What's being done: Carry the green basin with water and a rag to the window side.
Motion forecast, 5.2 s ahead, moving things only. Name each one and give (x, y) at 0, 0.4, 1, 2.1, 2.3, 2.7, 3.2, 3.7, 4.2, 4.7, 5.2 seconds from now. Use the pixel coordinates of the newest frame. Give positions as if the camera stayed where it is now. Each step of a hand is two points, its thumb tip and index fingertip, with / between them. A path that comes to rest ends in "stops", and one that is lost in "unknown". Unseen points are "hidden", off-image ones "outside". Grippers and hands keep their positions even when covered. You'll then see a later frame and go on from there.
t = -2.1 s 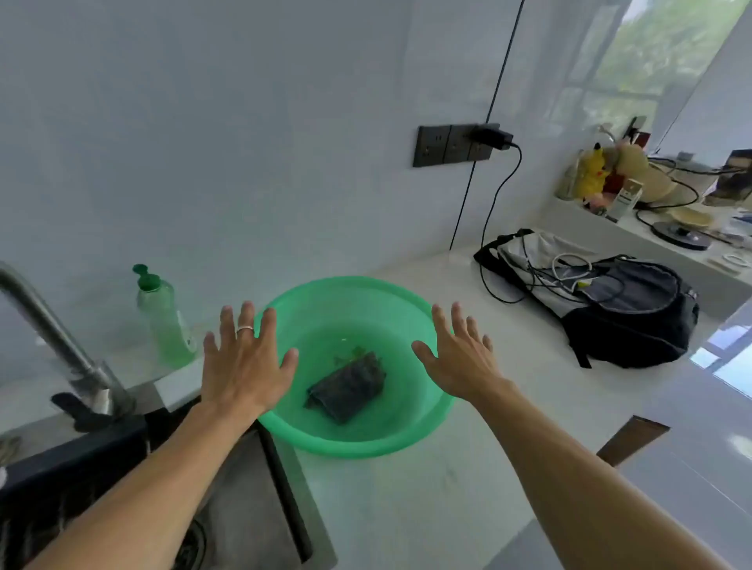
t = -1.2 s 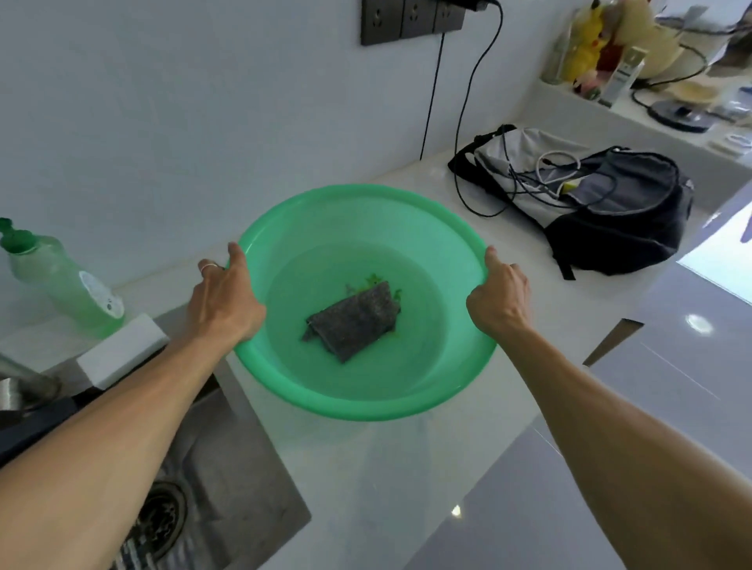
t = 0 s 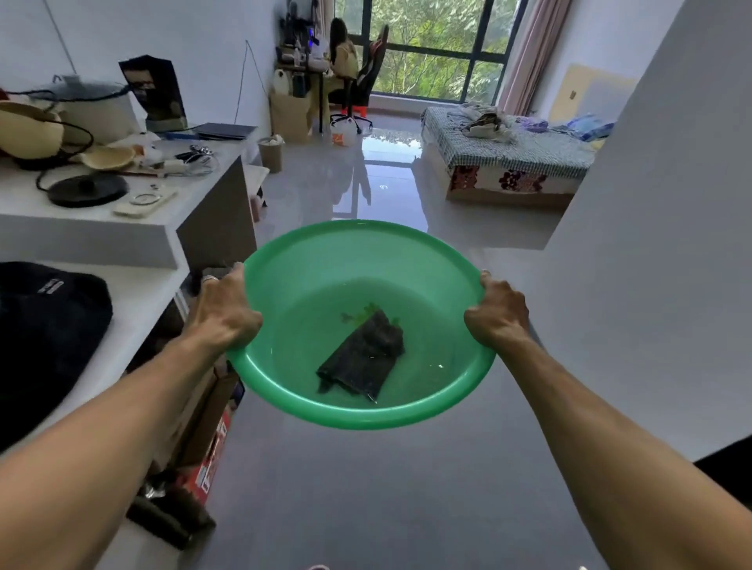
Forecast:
green plastic basin: (361, 323) (420, 195) (424, 133) (419, 77) (418, 70) (418, 63) (417, 56) (421, 53) (430, 57) (445, 67) (461, 86)
left hand: (244, 312)/(250, 284) (346, 173)/(350, 151) (378, 122)/(378, 112) (395, 69)/(394, 65) (395, 62)/(396, 60) (398, 58)/(398, 54) (399, 51)/(399, 48) (405, 49)/(405, 46) (418, 52)/(419, 48) (436, 62)/(439, 58) (458, 81)/(462, 79)
right hand: (482, 311)/(479, 279) (498, 196)/(500, 181) (472, 127)/(475, 117) (443, 75)/(442, 73) (441, 68)/(440, 66) (438, 59)/(438, 57) (435, 53)/(435, 50) (436, 51)/(437, 48) (444, 57)/(447, 54) (457, 68)/(461, 66) (468, 87)/(473, 86)

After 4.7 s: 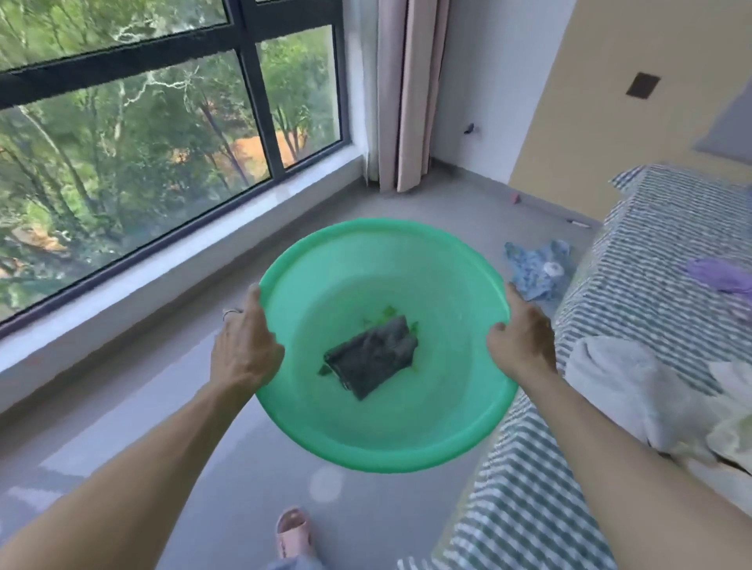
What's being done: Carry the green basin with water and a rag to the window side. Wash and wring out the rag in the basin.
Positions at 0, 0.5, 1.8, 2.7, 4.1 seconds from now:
green plastic basin: (385, 344) (435, 281) (461, 348) stops
gray rag: (371, 356) (371, 356) (371, 356) (468, 355) (464, 351)
left hand: (263, 333)/(256, 282) (381, 251)/(386, 227) (442, 317)/(449, 307) (469, 350)/(473, 340) (460, 345)/(468, 341)
right hand: (502, 322)/(510, 278) (510, 303)/(529, 282) (494, 377)/(510, 372) (475, 350)/(487, 350) (473, 349)/(480, 348)

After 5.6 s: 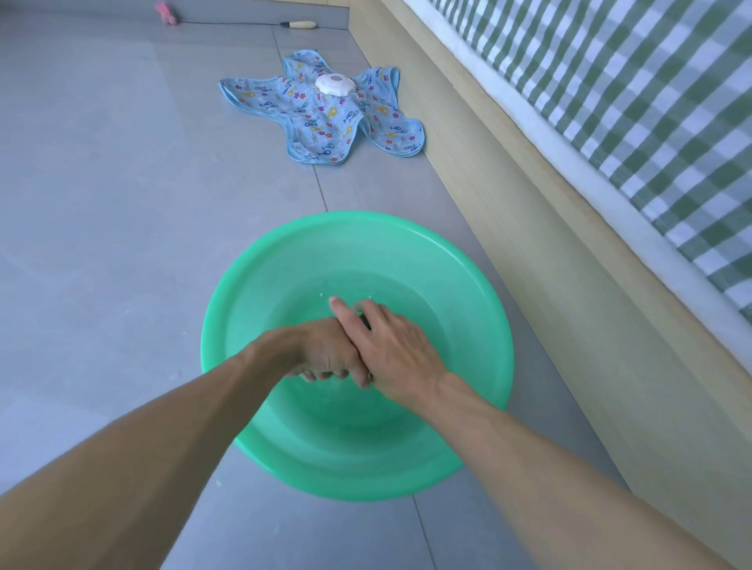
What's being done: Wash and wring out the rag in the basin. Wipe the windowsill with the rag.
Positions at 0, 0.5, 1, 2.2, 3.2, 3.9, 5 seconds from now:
gray rag: (364, 335) (356, 346) (363, 329) (348, 265) (324, 198) hidden hidden
left hand: (357, 382)/(359, 365) (342, 337)/(345, 330) (349, 376)/(354, 358) (330, 252)/(332, 242) (311, 222)/(287, 182) unknown
right hand: (373, 364)/(343, 303) (371, 352)/(363, 347) (368, 361)/(351, 318) (372, 254)/(354, 237) (321, 203)/(327, 196) unknown

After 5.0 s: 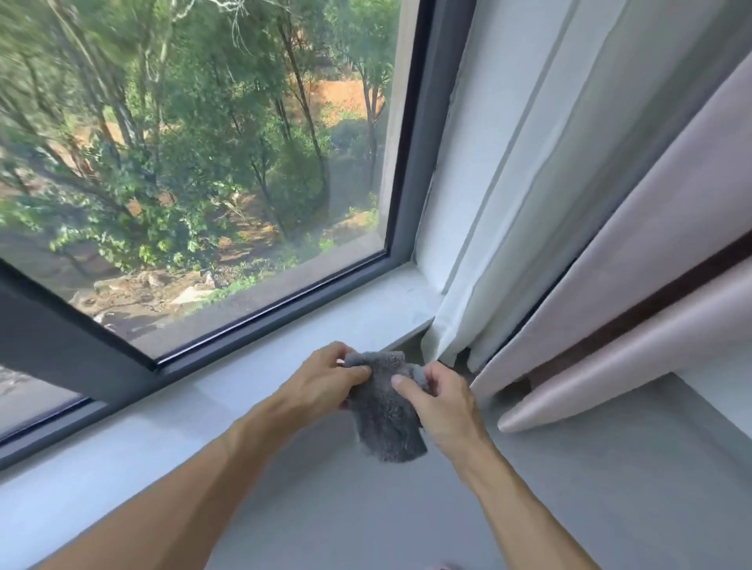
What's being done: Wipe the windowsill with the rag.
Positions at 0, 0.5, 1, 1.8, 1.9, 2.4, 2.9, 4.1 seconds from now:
gray rag: (385, 402) (388, 316) (402, 301) (419, 290) (417, 300) (444, 296) (447, 296) (382, 291)
white sheer curtain: (576, 188) (576, 188) (576, 188) (581, 242) (580, 246) (563, 261) (538, 266) (423, 341)
left hand: (363, 365)/(361, 366) (367, 296)/(367, 277) (389, 303)/(397, 278) (427, 311)/(419, 274) (417, 325)/(419, 286) (447, 334)/(463, 302) (447, 333)/(463, 302) (330, 380)/(321, 348)
right hand: (390, 377)/(419, 392) (398, 306)/(406, 286) (394, 311)/(397, 284) (460, 327)/(460, 307) (463, 326)/(462, 309) (482, 326)/(482, 305) (478, 326)/(475, 306) (369, 296)/(376, 275)

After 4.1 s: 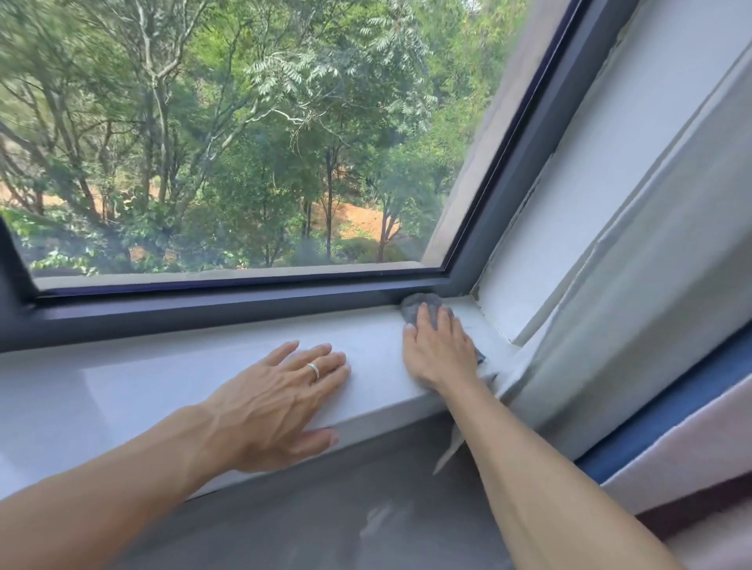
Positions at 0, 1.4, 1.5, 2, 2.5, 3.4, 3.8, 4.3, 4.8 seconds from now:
gray rag: (432, 323) (418, 369) (378, 356) (366, 353) (366, 369) (296, 414) (258, 389) (229, 395) (213, 422)
left hand: (332, 437)/(325, 380) (304, 439)/(320, 368) (304, 440)/(320, 364) (195, 459)/(247, 375) (120, 479)/(206, 386) (128, 484)/(176, 393) (61, 479)/(125, 387) (27, 497)/(95, 386) (56, 484)/(93, 396)
right hand: (414, 323)/(426, 301) (397, 371)/(438, 352) (360, 364)/(387, 332) (347, 345)/(355, 317) (339, 355)/(356, 325) (256, 417)/(309, 382) (195, 380)/(239, 352) (204, 361)/(210, 326) (190, 448)/(193, 373)

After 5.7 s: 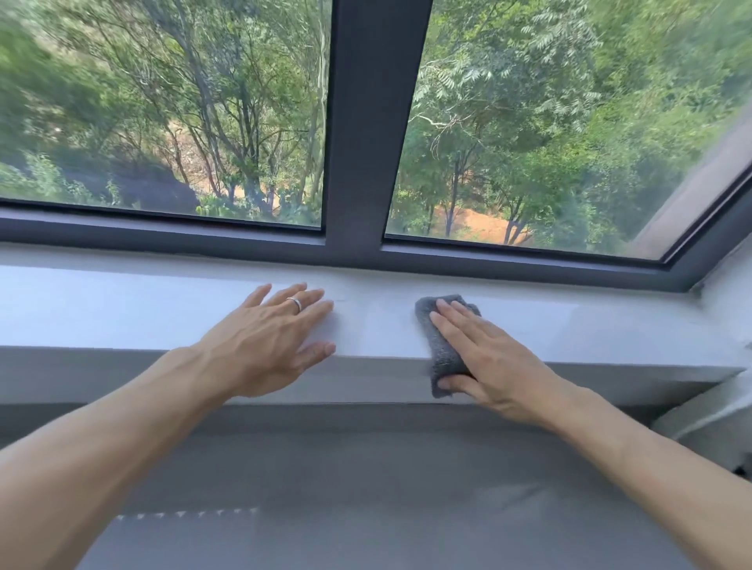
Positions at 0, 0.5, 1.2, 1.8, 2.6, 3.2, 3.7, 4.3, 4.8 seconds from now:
gray rag: (444, 338) (420, 312) (344, 338) (259, 335) (220, 324) (225, 341) (261, 302) (108, 334) (110, 338)
left hand: (334, 338)/(334, 292) (277, 345)/(287, 294) (223, 355)/(247, 293) (233, 366)/(233, 301) (148, 357)/(149, 297) (129, 382)/(133, 306) (104, 368)/(106, 293) (57, 370)/(65, 294) outside
right hand: (429, 378)/(432, 309) (406, 304)/(418, 273) (328, 364)/(325, 304) (258, 376)/(256, 327) (186, 318)/(207, 271) (250, 386)/(218, 325) (245, 296)/(264, 268) (82, 349)/(110, 283) (109, 378)/(104, 312)

